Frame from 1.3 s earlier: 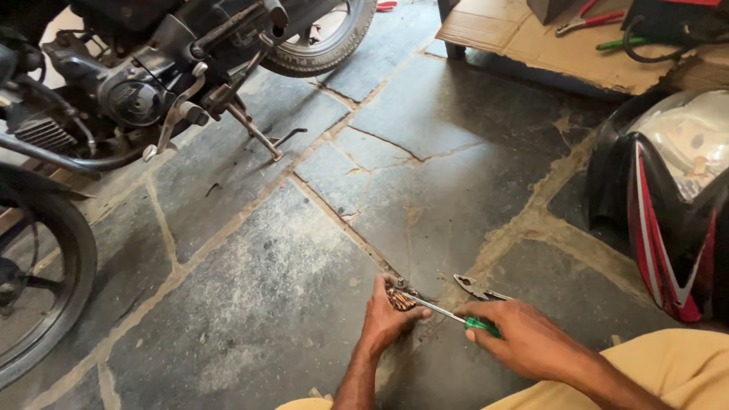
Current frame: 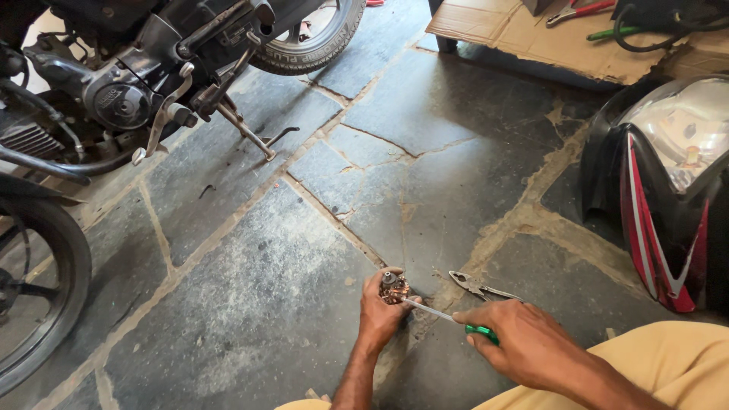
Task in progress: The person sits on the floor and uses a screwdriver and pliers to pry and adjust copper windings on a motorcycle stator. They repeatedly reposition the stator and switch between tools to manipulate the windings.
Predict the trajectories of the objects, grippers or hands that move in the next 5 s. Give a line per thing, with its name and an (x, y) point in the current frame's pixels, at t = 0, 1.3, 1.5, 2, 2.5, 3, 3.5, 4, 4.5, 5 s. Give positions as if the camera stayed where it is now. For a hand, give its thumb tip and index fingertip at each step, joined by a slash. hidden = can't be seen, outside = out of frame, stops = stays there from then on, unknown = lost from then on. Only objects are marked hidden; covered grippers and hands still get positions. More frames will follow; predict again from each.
small motor armature with copper windings: (394, 289) (385, 282) (382, 284) (390, 291) (384, 292) (374, 289) (367, 287) (370, 285) (381, 288) (361, 283)
green-handled screwdriver: (457, 321) (427, 332) (430, 340) (441, 337) (427, 343) (410, 353) (404, 355) (419, 339) (410, 348) (441, 304)
left hand: (420, 302)/(400, 273) (406, 290)/(380, 264) (405, 288)/(378, 263) (410, 301)/(393, 273) (395, 301)/(383, 276) (397, 289)/(371, 275) (393, 286)/(368, 278) (395, 282)/(361, 270) (401, 279)/(384, 284) (388, 281)/(358, 267)
right hand: (472, 339)/(457, 317) (448, 371)/(433, 332) (438, 363)/(432, 330) (455, 358)/(444, 334) (440, 372)/(430, 343) (406, 362)/(407, 334) (410, 347)/(385, 352) (419, 359)/(418, 327) (407, 337)/(394, 360) (443, 331)/(443, 307)

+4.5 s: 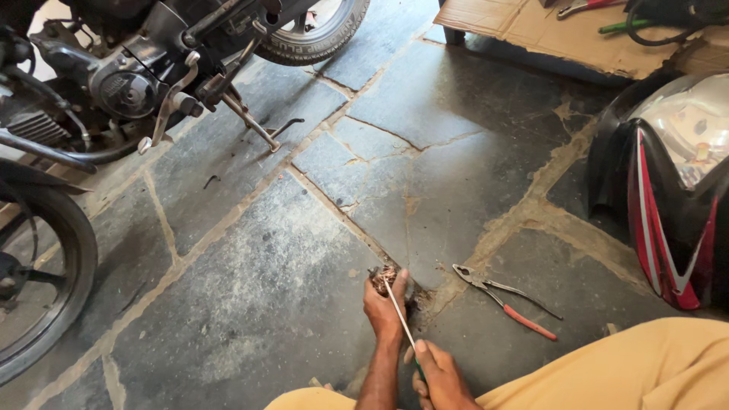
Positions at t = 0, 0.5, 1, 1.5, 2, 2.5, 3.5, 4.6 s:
small motor armature with copper windings: (384, 280) (364, 275) (369, 275) (372, 278) (378, 277) (387, 279) (343, 298) (335, 303)
green-handled screwdriver: (411, 339) (443, 297) (416, 323) (406, 329) (422, 325) (410, 337) (442, 331) (442, 331)
left hand: (404, 272)/(387, 276) (391, 273)/(362, 259) (398, 275)/(371, 261) (397, 271)/(362, 270) (400, 273)/(371, 269) (407, 272)/(385, 278) (371, 291)/(356, 283) (372, 299)/(330, 278)
right hand: (409, 328)/(396, 351) (445, 323)/(445, 300) (437, 361)/(423, 318) (408, 353)/(404, 309) (421, 343)/(419, 311) (401, 344)/(401, 317) (480, 334)/(480, 292) (516, 295)/(517, 256)

